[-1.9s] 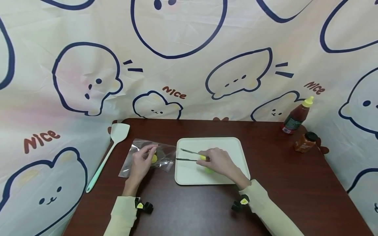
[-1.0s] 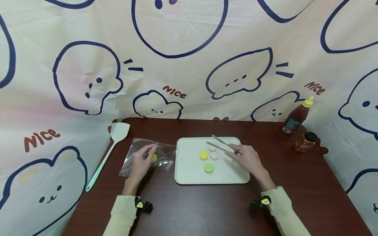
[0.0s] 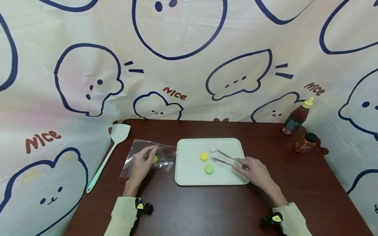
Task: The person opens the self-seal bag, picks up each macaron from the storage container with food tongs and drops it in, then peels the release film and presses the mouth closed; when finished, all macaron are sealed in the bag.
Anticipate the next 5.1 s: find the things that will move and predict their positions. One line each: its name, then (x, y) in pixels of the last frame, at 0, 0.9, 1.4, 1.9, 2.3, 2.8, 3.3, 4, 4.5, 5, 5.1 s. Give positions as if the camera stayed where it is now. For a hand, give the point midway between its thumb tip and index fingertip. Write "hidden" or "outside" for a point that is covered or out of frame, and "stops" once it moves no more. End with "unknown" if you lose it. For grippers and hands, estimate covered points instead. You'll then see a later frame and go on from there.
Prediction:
metal food tongs: (230, 161) (231, 163) (231, 163) (231, 163) (230, 162) (215, 158) (196, 156) (184, 156) (175, 155) (167, 157) (167, 156)
pale pink macaron: (214, 157) (215, 156) (215, 156) (215, 157) (214, 155) (198, 153) (179, 152) (168, 153) (160, 152) (154, 153) hidden
right hand: (230, 164) (230, 166) (231, 165) (231, 166) (230, 165) (214, 162) (196, 159) (183, 158) (173, 156) (166, 158) (165, 158)

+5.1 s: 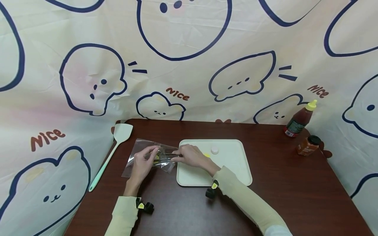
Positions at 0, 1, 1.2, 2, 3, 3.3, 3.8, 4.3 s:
metal food tongs: (169, 157) (170, 154) (176, 154) (186, 150) (222, 149) (228, 152) (229, 155) (228, 155)
right hand: (167, 158) (169, 156) (175, 156) (186, 152) (220, 152) (226, 155) (227, 157) (228, 158)

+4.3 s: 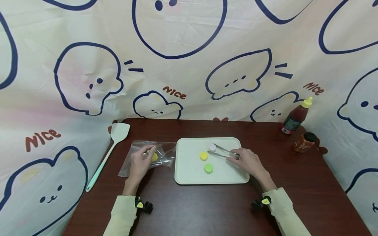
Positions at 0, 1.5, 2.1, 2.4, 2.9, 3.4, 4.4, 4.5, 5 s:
metal food tongs: (226, 153) (227, 154) (227, 152) (225, 151) (213, 150) (197, 152) (181, 151) (179, 151) (171, 152)
pale pink macaron: (212, 148) (212, 148) (212, 146) (209, 144) (196, 145) (181, 148) (165, 149) (164, 150) (156, 152)
right hand: (225, 156) (226, 156) (226, 155) (223, 153) (211, 153) (196, 155) (179, 153) (178, 153) (169, 153)

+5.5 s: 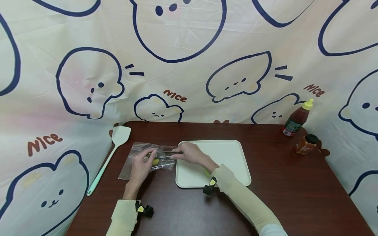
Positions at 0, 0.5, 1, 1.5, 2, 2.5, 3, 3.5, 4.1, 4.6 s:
metal food tongs: (168, 154) (169, 154) (174, 154) (186, 154) (198, 150) (211, 151) (219, 157) (220, 161) stops
right hand: (167, 156) (167, 155) (171, 156) (184, 156) (198, 153) (210, 154) (219, 161) (220, 164) stops

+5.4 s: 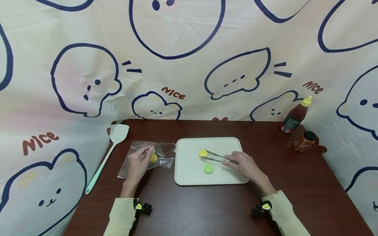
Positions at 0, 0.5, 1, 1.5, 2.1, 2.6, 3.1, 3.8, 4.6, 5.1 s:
metal food tongs: (220, 158) (212, 150) (194, 150) (180, 150) (173, 149) (169, 150) (169, 150) (184, 154) (211, 161) (222, 168)
yellow macaron: (203, 153) (195, 145) (177, 147) (164, 148) (159, 147) (154, 147) (156, 149) stops
right hand: (219, 161) (212, 153) (194, 152) (179, 153) (172, 152) (166, 151) (168, 153) (184, 158) (210, 165) (221, 172)

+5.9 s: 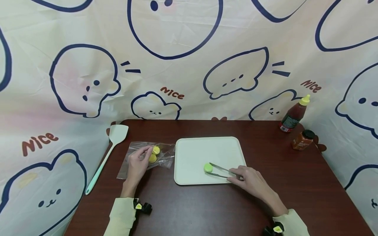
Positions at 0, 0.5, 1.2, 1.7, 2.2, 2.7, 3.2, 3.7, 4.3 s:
metal food tongs: (225, 172) (225, 172) (225, 172) (221, 167) (200, 155) (186, 152) (174, 150) (176, 151) (190, 152)
green macaron: (208, 168) (208, 168) (208, 167) (204, 161) (184, 152) (170, 150) (158, 148) (160, 150) (160, 150)
right hand: (224, 176) (224, 176) (225, 175) (221, 169) (200, 158) (186, 156) (174, 155) (178, 156) (192, 158)

